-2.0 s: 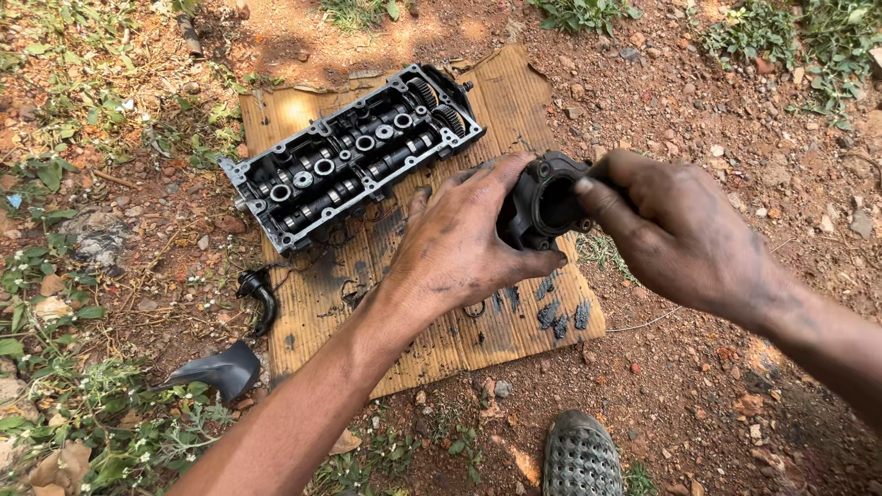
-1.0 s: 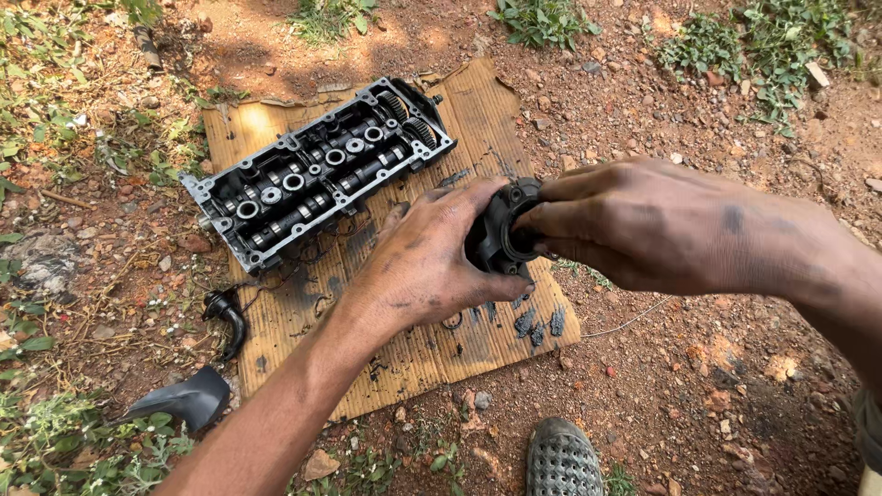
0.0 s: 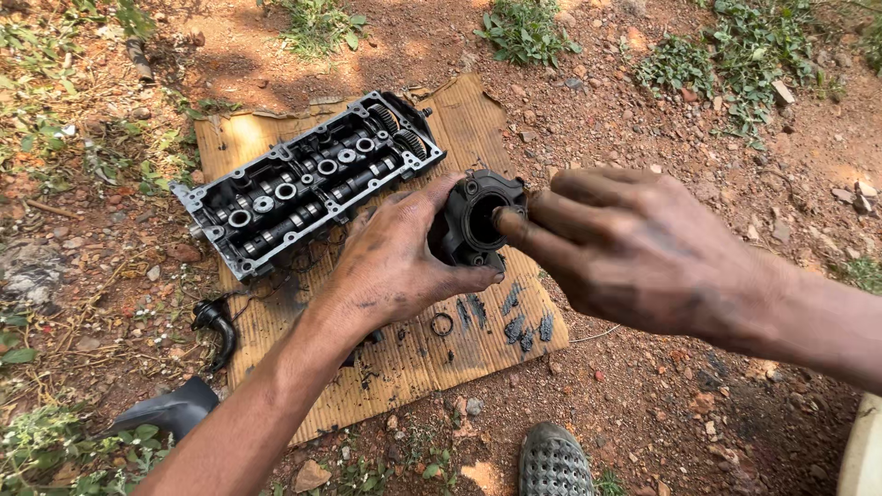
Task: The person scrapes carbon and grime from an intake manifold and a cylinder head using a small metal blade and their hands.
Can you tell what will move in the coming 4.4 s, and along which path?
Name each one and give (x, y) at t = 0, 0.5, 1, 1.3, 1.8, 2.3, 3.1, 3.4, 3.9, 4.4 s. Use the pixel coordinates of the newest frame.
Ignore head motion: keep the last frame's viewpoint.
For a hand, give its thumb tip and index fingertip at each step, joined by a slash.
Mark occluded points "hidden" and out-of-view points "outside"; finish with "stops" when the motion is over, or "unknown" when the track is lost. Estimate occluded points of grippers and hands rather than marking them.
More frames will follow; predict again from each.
black plastic intake manifold: (464, 230) (454, 236) (421, 235) (416, 238) (422, 255) (425, 253) (395, 229) (408, 227) (410, 218) (428, 224)
small metal scraping blade: hidden hidden hidden hidden hidden hidden (581, 213) (538, 203) (518, 200) (496, 178)
left hand: (494, 289)/(466, 187) (500, 286)/(469, 203) (460, 281)/(449, 198) (452, 278)/(444, 194) (444, 264)/(448, 212) (461, 284)/(463, 213) (438, 267)/(410, 163) (442, 266)/(421, 170) (439, 256)/(423, 162) (456, 258)/(438, 170)
right hand: (536, 234)/(502, 209) (527, 227)/(507, 218) (527, 213)/(524, 192) (521, 215)/(520, 209) (521, 230)/(537, 253) (516, 239)/(523, 261) (640, 238)/(618, 233) (568, 220)/(552, 214) (547, 211)/(541, 223) (523, 200)/(517, 188)

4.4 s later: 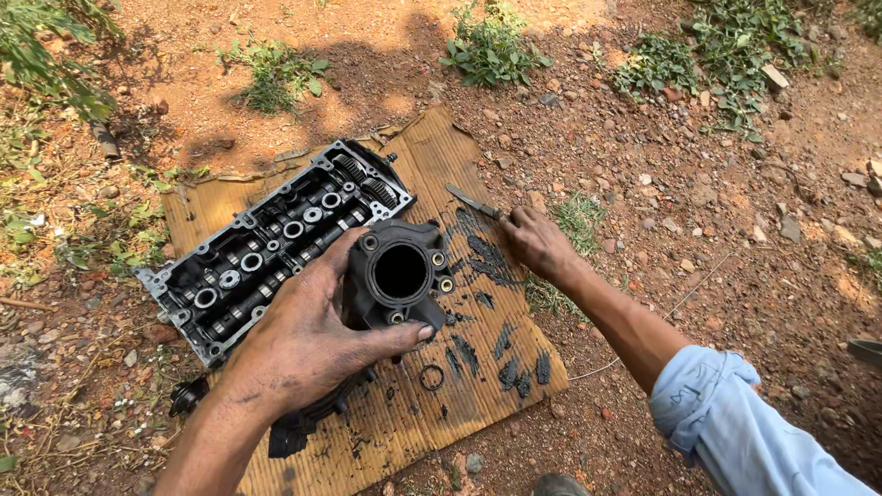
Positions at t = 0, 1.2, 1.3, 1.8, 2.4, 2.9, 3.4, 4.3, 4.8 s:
black plastic intake manifold: (389, 296) (392, 295) (388, 300) (372, 332) (408, 315) (423, 294) (426, 304) (420, 307) (411, 317)
small metal scraping blade: (482, 208) (543, 337) (530, 349) (490, 349) hidden hidden hidden hidden hidden
left hand: (419, 333)/(397, 234) (429, 316)/(420, 241) (424, 321)/(415, 247) (410, 363)/(406, 267) (443, 358)/(417, 260) (475, 340)/(449, 246) (468, 344)/(451, 260) (475, 351)/(459, 260) (467, 371)/(444, 270)
right hand: (511, 228)/(504, 217) (600, 352)/(571, 316) (600, 372)/(572, 332) (546, 370)/(530, 333) (503, 341)/(488, 332) (495, 331)/(480, 316) (500, 333)/(488, 308) (492, 351)/(474, 325) (472, 342)/(463, 314)

